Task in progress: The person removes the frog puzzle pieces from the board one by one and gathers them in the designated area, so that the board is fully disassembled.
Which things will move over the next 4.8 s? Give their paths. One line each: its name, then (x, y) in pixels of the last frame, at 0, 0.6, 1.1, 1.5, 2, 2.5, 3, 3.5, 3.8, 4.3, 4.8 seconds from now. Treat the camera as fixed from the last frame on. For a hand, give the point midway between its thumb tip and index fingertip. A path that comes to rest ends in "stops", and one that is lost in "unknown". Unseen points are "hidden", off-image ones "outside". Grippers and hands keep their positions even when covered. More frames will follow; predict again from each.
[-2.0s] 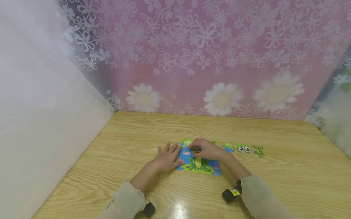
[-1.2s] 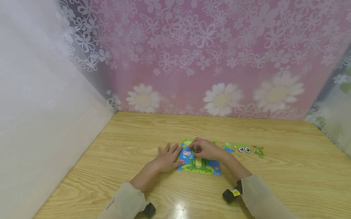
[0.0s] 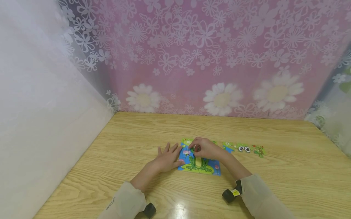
blue lotus edge puzzle piece: (188, 153) (194, 150) (210, 150) (222, 152) (229, 155) (230, 158) stops
right hand: (195, 151) (201, 149) (217, 148) (228, 150) (236, 153) (237, 156) (237, 157) (237, 158) (237, 158) (236, 156) (219, 153)

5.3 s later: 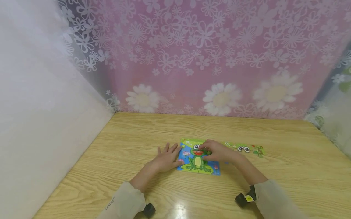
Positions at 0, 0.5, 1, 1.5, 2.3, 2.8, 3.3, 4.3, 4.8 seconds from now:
frog mouth puzzle piece: (199, 154) (199, 154) (199, 153) (199, 153) (211, 152) (229, 152) (243, 156) (247, 160) (246, 160)
right hand: (203, 154) (202, 155) (202, 155) (202, 155) (215, 152) (233, 153) (248, 157) (251, 160) (251, 161)

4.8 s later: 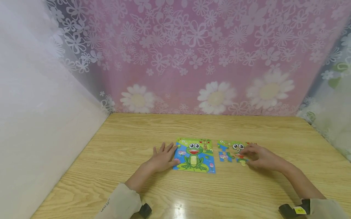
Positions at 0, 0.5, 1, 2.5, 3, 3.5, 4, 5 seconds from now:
blue and green edge puzzle piece: (207, 153) (207, 153) (207, 153) (207, 154) (207, 153) (208, 153) (214, 151) (246, 152)
right hand: (245, 158) (243, 155) (222, 151) (209, 154) (209, 154) (209, 153) (217, 150) (247, 151)

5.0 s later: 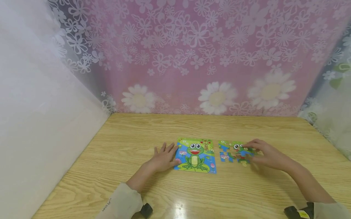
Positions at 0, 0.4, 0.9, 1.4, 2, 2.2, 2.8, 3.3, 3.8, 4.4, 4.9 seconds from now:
blue and green edge puzzle piece: (247, 152) (255, 155) (260, 159) stops
right hand: (248, 152) (258, 155) (263, 159) (263, 160) (263, 161) (262, 161) (262, 160) (243, 155) (212, 152) (190, 157) (189, 161)

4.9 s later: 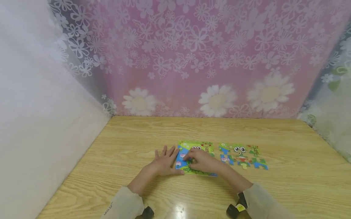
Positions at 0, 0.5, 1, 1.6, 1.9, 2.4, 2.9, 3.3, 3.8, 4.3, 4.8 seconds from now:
blue lotus corner puzzle piece: (182, 165) (182, 165) (183, 165) (182, 164) (184, 162) (199, 163) (222, 168) (229, 173) (229, 175) stops
right hand: (189, 163) (189, 163) (190, 162) (191, 161) (192, 159) (206, 159) (227, 165) (233, 170) (234, 172) (233, 172) (229, 170)

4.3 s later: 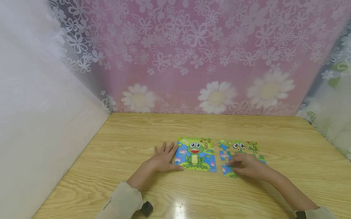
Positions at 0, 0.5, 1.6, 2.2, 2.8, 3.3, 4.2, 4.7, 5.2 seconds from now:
frog belly puzzle piece: (194, 163) (194, 163) (193, 163) (194, 163) (194, 162) (196, 160) (225, 159) (241, 165) (247, 170)
right hand: (233, 168) (229, 166) (199, 162) (200, 161) (201, 161) (203, 158) (232, 157) (247, 162) (254, 168)

